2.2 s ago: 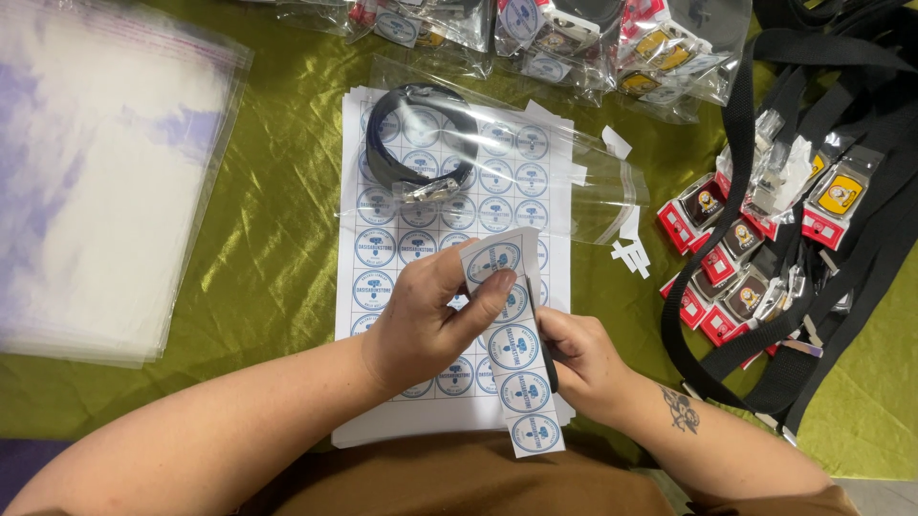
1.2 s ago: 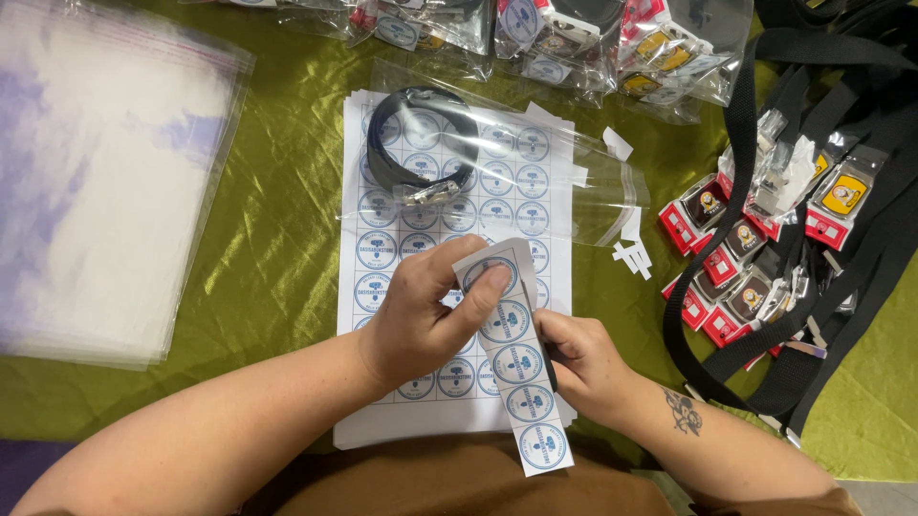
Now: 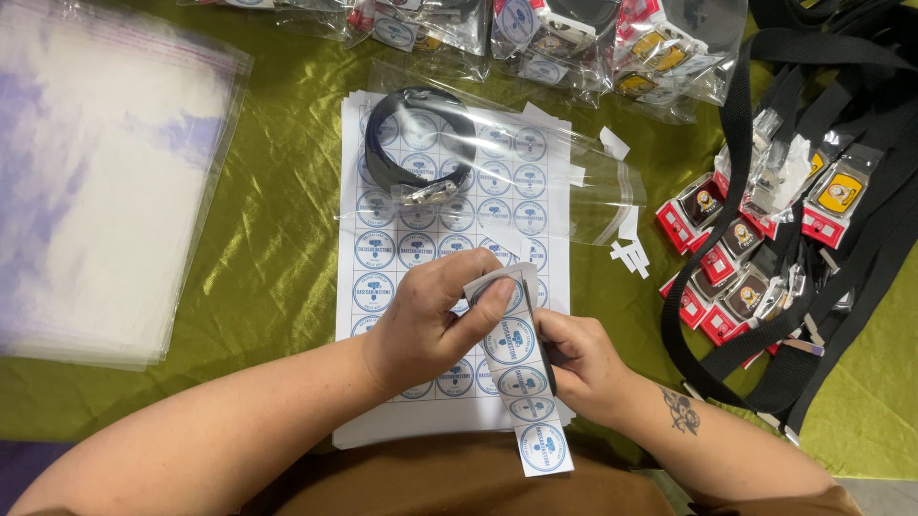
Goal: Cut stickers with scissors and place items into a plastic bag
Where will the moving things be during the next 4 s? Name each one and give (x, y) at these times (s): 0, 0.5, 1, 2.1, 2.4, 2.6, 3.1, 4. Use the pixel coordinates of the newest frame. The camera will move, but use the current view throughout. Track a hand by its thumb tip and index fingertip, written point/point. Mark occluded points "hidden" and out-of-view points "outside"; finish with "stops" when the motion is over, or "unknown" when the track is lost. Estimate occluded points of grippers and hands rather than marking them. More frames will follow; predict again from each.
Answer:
strip of round blue logo stickers: (518, 365) (518, 369) (517, 372) (477, 321) (565, 324) (560, 329) (437, 223) (396, 242)
black-handled scissors: (544, 348) (544, 347) (544, 342) (572, 307) (589, 319) (591, 322) (580, 295) (543, 319)
left hand: (504, 288)/(496, 301) (511, 297)/(502, 310) (515, 301)/(501, 317) (498, 279)/(525, 216) (530, 299)/(562, 278) (534, 320)/(553, 298) (494, 287)/(528, 259) (519, 260)/(512, 248)
right hand: (516, 357)/(524, 353) (519, 354)/(528, 355) (520, 351)/(532, 355) (544, 326)/(544, 327) (553, 311)/(557, 317) (555, 303)/(559, 307) (550, 312)/(552, 317) (543, 360)/(519, 339)

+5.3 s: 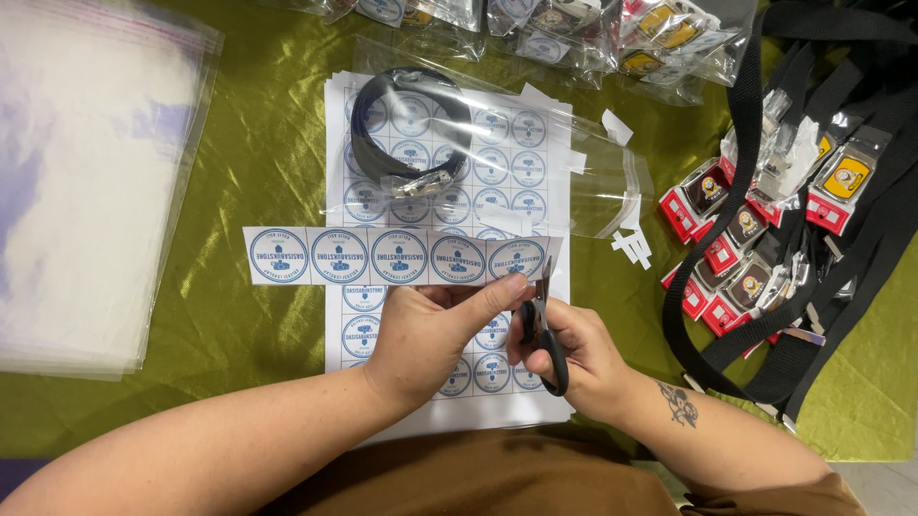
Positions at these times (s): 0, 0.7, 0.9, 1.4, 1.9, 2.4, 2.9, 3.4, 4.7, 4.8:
strip of round blue logo stickers: (399, 257) (395, 260) (396, 269) (387, 274) (395, 295) (397, 300) (401, 302) (355, 228) (349, 210) (347, 209)
black-handled scissors: (541, 322) (539, 318) (535, 320) (535, 318) (537, 320) (539, 321) (540, 319) (678, 255) (634, 272) (674, 256)
left hand: (518, 284)/(522, 290) (517, 286)/(512, 295) (512, 289)/(495, 280) (502, 275)/(514, 292) (510, 276)/(504, 297) (513, 278)/(501, 302) (514, 281)/(493, 312) (450, 204)/(467, 224) (476, 193)/(474, 198) (473, 193)/(471, 197)
right hand: (537, 361)/(519, 349) (529, 356)/(523, 353) (527, 360)/(522, 356) (522, 355)/(520, 351) (529, 357)/(518, 345) (531, 354)/(525, 354) (532, 350)/(526, 350) (628, 267)/(614, 263) (602, 283)/(650, 257) (646, 272)/(695, 253)

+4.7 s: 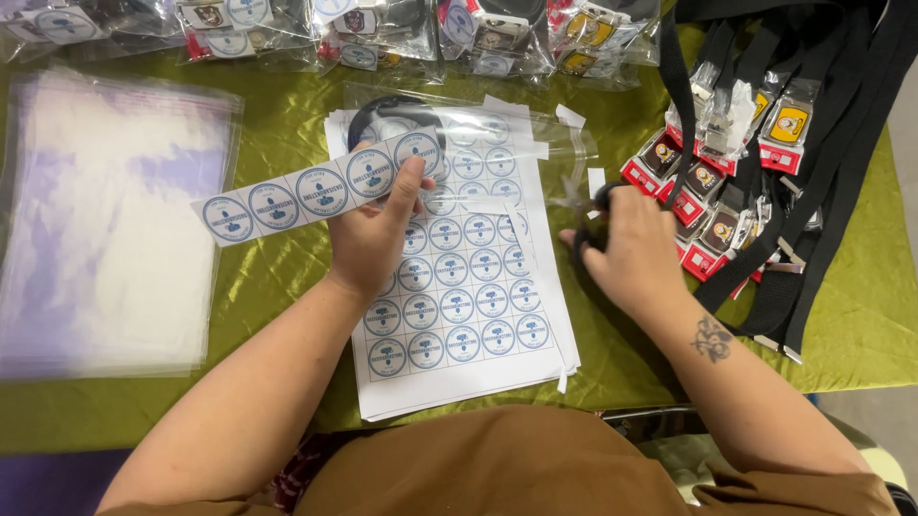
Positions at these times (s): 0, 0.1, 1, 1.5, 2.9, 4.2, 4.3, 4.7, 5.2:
strip of round blue logo stickers: (321, 191) (320, 190) (250, 167) (226, 133) (358, 211) (508, 267) (484, 246) (471, 222) (443, 245)
black-handled scissors: (592, 229) (624, 209) (548, 243) (527, 231) (622, 273) (650, 221) (634, 229) (590, 260) (589, 256)
clear plastic bag: (473, 155) (473, 155) (422, 134) (483, 171) stops
coiled black belt with metal buckle: (397, 132) (397, 132) (357, 140) (414, 162) stops
stack of white sheets of blue stickers: (448, 252) (448, 252) (405, 247) (447, 279) stops
long white paper offcut: (522, 244) (522, 244) (560, 233) (612, 225) (603, 259) stops
left hand: (418, 163)/(421, 170) (416, 163)/(418, 170) (338, 119)/(318, 111) (292, 100)/(291, 127) (456, 211)/(465, 224) (481, 286)/(529, 307) (508, 316)/(538, 283) (518, 276)/(514, 268) (495, 264)/(495, 279)
right hand: (567, 245)/(602, 213) (605, 229)/(640, 202) (536, 270)/(544, 217) (521, 255)/(535, 220) (586, 301)/(585, 278) (589, 222)/(590, 222) (583, 229)/(582, 233) (534, 278)/(538, 277) (537, 275)/(535, 277)

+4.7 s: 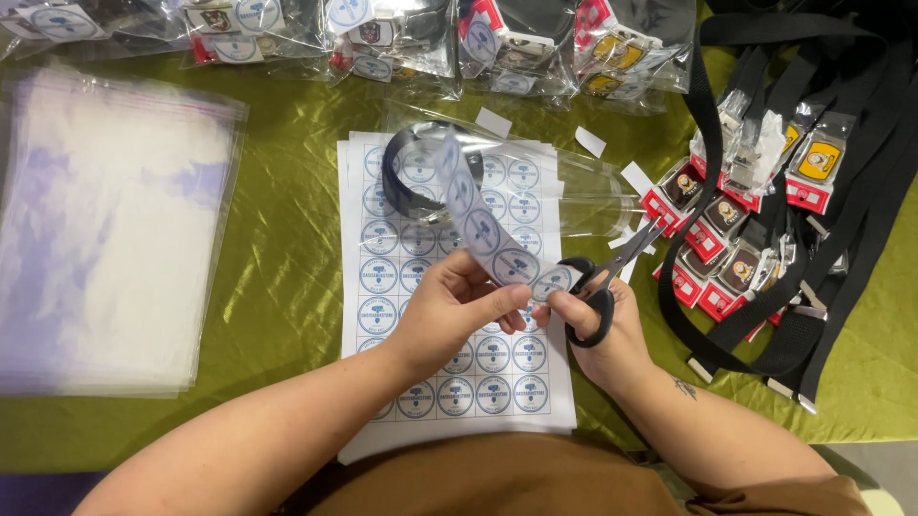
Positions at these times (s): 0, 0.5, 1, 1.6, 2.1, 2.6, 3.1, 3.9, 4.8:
strip of round blue logo stickers: (485, 234) (456, 258) (421, 258) (442, 277) (442, 280) (440, 280) (440, 282) (450, 282) (448, 275)
black-handled scissors: (605, 281) (606, 277) (521, 346) (526, 330) (524, 329) (522, 323) (518, 320) (526, 317) (524, 310)
left hand: (531, 294)/(527, 284) (509, 281)/(506, 295) (479, 266)/(479, 296) (501, 279)/(509, 310) (502, 280)/(492, 331) (501, 277)/(490, 334) (498, 284)/(495, 299) (507, 285)/(485, 339) (506, 280)/(490, 332)
right hand: (547, 296)/(550, 294) (550, 294)/(548, 294) (513, 395)/(486, 343) (529, 364)/(496, 340) (527, 365)/(493, 329) (520, 360)/(496, 340) (513, 351)/(500, 351) (520, 346)/(504, 347) (513, 332)/(507, 351)

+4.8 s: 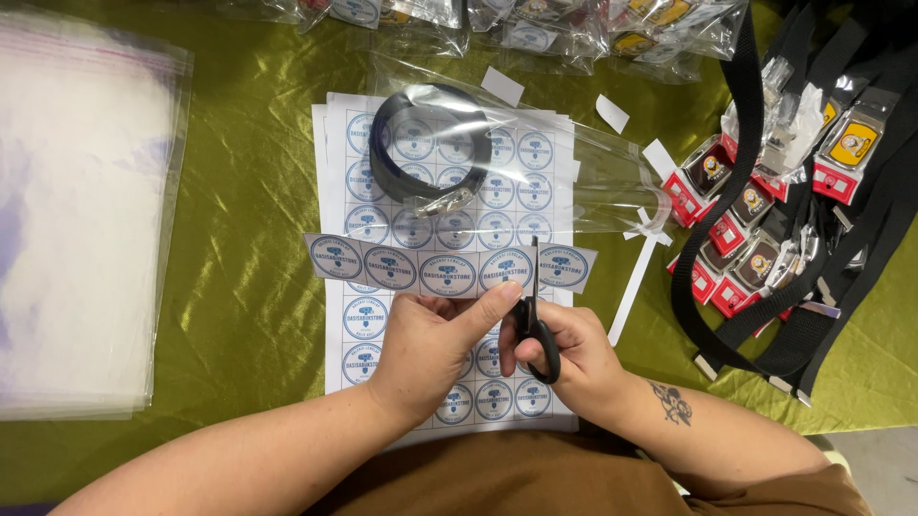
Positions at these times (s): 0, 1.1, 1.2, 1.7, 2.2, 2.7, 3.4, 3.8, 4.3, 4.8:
strip of round blue logo stickers: (446, 272) (438, 264) (456, 270) (468, 276) stops
black-handled scissors: (534, 317) (505, 322) stops
clear plastic bag: (508, 155) (508, 155) (508, 155) (510, 150) (516, 157) (522, 166) (522, 169) (523, 171) (530, 156) (505, 134)
coiled black belt with metal buckle: (429, 148) (429, 148) (429, 148) (429, 148) (429, 148) (429, 148) (429, 148) (429, 148) (429, 148) (448, 186)
single round blue logo sticker: (565, 267) (580, 276) (654, 256) (619, 160) (491, 158) (438, 187) (414, 190) (407, 193) (430, 219) (449, 241)
left hand: (517, 288)/(497, 348) (535, 291)/(527, 313) (539, 294)/(549, 327) (444, 230)/(445, 80) (432, 228)/(413, 74) (448, 225)/(407, 73) (448, 226)/(412, 80) (450, 226)/(414, 83) (474, 237)/(429, 91) (405, 96)/(409, 84)
right hand: (523, 349)/(511, 358) (588, 277)/(576, 285) (651, 258)/(635, 257) (623, 165)/(601, 167) (496, 172)/(492, 161) (466, 190)/(462, 185) (479, 208)/(448, 182) (472, 218)/(428, 181) (593, 160)/(567, 146) (602, 167)/(591, 154)

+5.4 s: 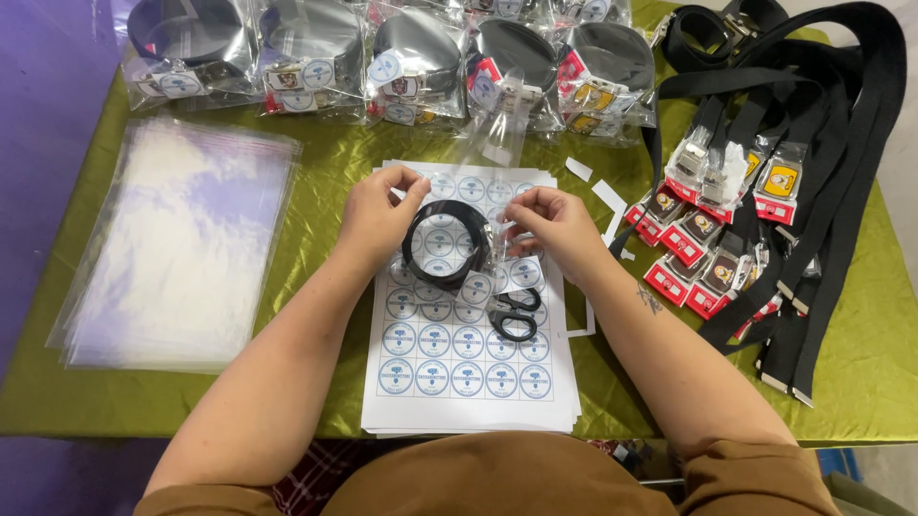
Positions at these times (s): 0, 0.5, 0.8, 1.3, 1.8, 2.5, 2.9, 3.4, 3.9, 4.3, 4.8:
clear plastic bag: (476, 193) (515, 164) (515, 166) (505, 162) (500, 193) (496, 174) (492, 159) (483, 198) (489, 203) (500, 189) (487, 198)
coiled black belt with metal buckle: (448, 244) (486, 207) (488, 208) (483, 207) (479, 215) (478, 199) (475, 203) (475, 205) (480, 203) (500, 168) (489, 173)
single round blue logo sticker: hidden hidden hidden hidden hidden hidden hidden hidden hidden (496, 234) (474, 234)
left hand: (427, 182)/(427, 191) (434, 177)/(436, 173) (441, 183)/(437, 173) (429, 174)/(427, 171) (421, 184)/(423, 186) (416, 175)/(410, 178) (414, 172)/(400, 171) (430, 174)/(425, 170) (432, 182)/(445, 166) (463, 201)/(472, 188) (453, 195)/(451, 188)
right hand: (508, 208)/(508, 209) (575, 174)/(574, 175) (567, 178)/(570, 173) (572, 179)/(576, 171) (565, 201)/(572, 199) (581, 181)/(586, 178) (576, 181)/(592, 177) (558, 193)/(557, 181) (526, 222)/(534, 191) (554, 190)/(542, 182) (531, 202)/(517, 195)

